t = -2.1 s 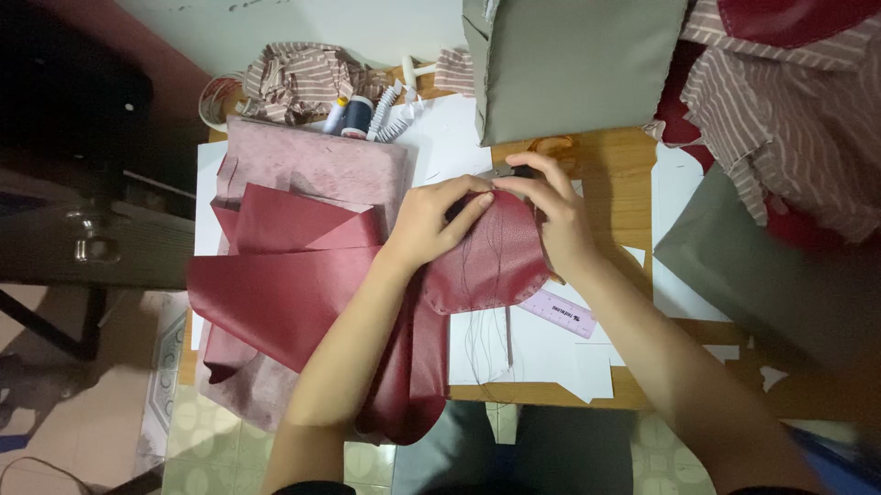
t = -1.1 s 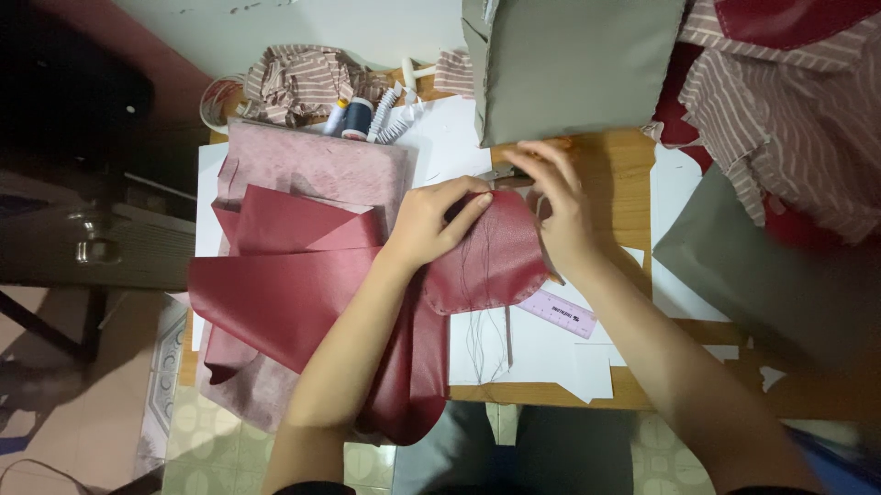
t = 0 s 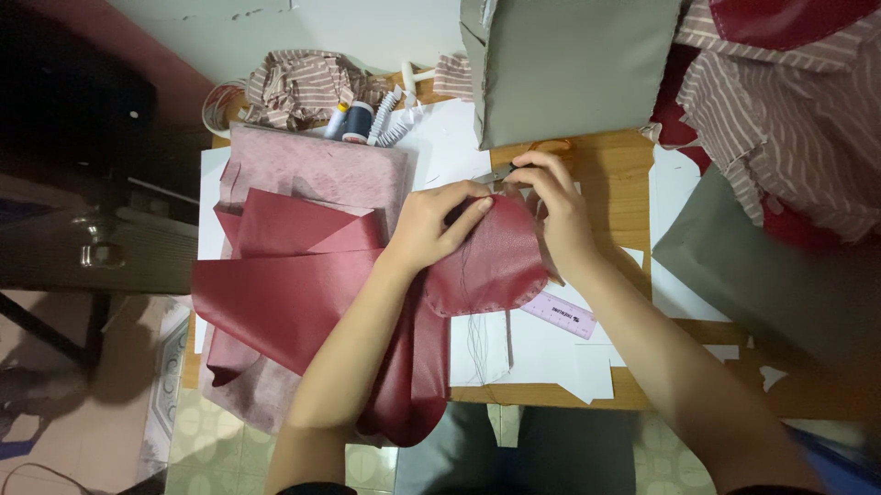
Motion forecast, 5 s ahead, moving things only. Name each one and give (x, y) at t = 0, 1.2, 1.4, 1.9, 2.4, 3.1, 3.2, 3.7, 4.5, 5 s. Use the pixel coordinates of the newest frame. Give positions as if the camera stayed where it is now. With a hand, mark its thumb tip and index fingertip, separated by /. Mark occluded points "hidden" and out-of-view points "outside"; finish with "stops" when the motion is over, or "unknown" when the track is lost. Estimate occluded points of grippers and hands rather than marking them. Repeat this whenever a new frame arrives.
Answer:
right hand: (514, 185)/(511, 181) (508, 191)/(503, 182) (512, 182)/(511, 180) (501, 203)/(496, 186) (512, 184)/(507, 181) (501, 203)/(494, 183) (501, 201)/(496, 184) (501, 203)/(496, 186) (505, 192)/(504, 167) (505, 202)/(497, 184)

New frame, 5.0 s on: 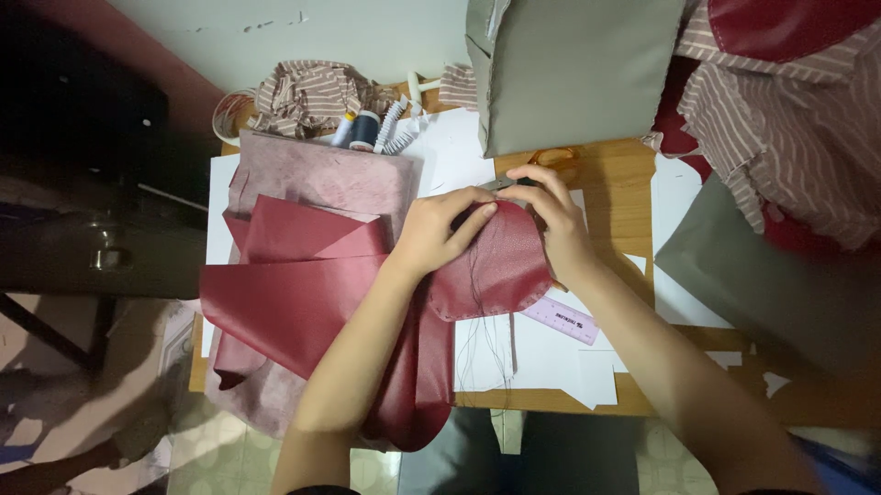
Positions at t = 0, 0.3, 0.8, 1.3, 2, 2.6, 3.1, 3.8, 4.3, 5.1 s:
needle with black thread: (497, 199) (497, 198) (499, 199) (496, 197) (496, 195) (498, 195) (497, 195) (497, 195) (502, 194) (513, 191)
right hand: (509, 208)/(500, 191) (504, 210)/(500, 192) (512, 199)/(509, 188) (510, 194)/(504, 171) (504, 205)/(500, 189) (507, 205)/(503, 187) (508, 206)/(501, 189) (510, 204)/(500, 188) (513, 200)/(509, 187) (537, 172)/(530, 182)

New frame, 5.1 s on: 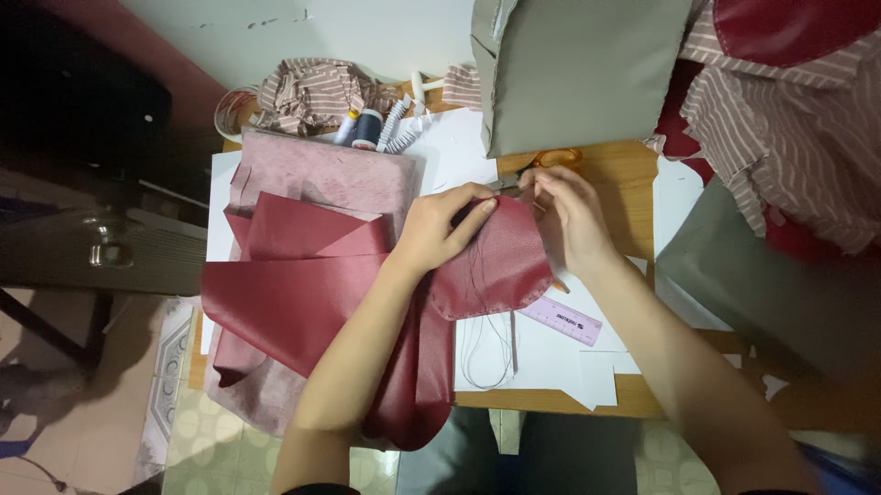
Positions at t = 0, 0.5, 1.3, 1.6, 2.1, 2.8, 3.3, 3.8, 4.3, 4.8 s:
needle with black thread: (516, 193) (519, 193) (502, 194) (497, 194) (499, 195) (500, 195) (501, 196) (511, 193) (522, 188) (525, 189)
right hand: (541, 174)/(534, 184) (549, 177)/(548, 191) (512, 200)/(509, 194) (506, 208)/(503, 195) (503, 210)/(498, 193) (509, 207)/(503, 190) (507, 202)/(506, 195) (518, 193)/(515, 190) (535, 176)/(531, 178) (562, 168)/(553, 175)

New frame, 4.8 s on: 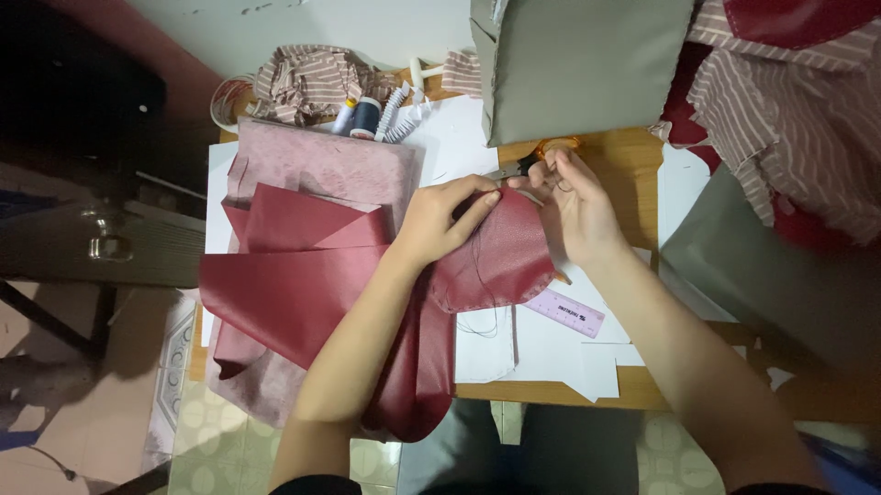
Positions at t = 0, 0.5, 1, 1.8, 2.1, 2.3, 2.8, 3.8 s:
needle with black thread: (527, 179) (526, 180) (526, 180) (520, 179) (503, 181) (499, 184) (497, 184) (507, 185)
right hand: (566, 157)/(556, 165) (559, 157)/(553, 163) (556, 156)/(553, 167) (526, 175)/(530, 175) (509, 197)/(509, 173) (502, 199)/(499, 177) (501, 204)/(497, 181) (509, 203)/(510, 183)

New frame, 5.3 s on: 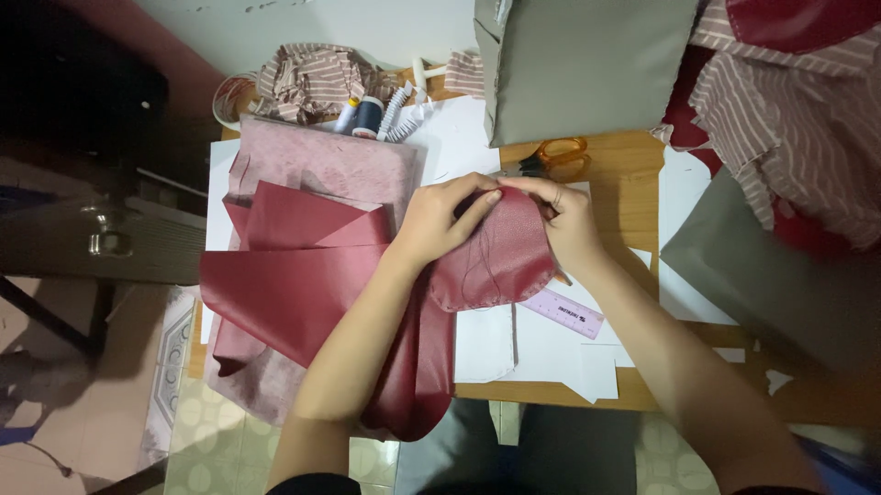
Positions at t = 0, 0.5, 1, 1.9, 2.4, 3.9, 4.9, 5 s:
needle with black thread: (500, 183) (505, 183) (510, 186) (516, 180) (518, 176) (502, 187) stops
right hand: (498, 200)/(494, 173) (506, 200)/(506, 181) (505, 202)/(510, 191) (522, 188)/(521, 188) (529, 174)/(534, 140) (508, 203)/(504, 181) (514, 200)/(506, 186) (513, 195)/(505, 186)

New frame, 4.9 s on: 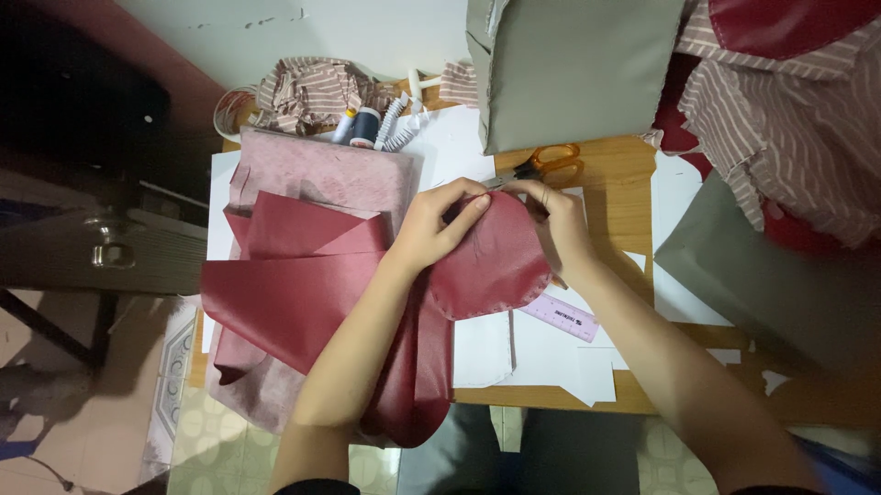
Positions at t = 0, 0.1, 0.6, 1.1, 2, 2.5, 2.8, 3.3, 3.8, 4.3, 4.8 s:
needle with black thread: (498, 190) (498, 190) (503, 187) (492, 184) (493, 194) (494, 194) (494, 194) (494, 195) (501, 190) (511, 184) (514, 178)
left hand: (486, 199)/(492, 196) (485, 196)/(490, 197) (470, 191)/(477, 192) (484, 193)/(491, 195) (482, 189)/(491, 201) (485, 190)/(496, 201) (485, 190)/(492, 201) (485, 191)/(492, 204) (484, 193)/(491, 205) stops
right hand: (510, 206)/(501, 192) (508, 201)/(500, 193) (511, 197)/(507, 194) (501, 203)/(492, 175) (495, 208)/(494, 182) (492, 215)/(491, 190) (492, 210)/(490, 190) (496, 212)/(496, 190) (506, 198)/(506, 194) (513, 191)/(513, 188) (520, 182)/(522, 170)

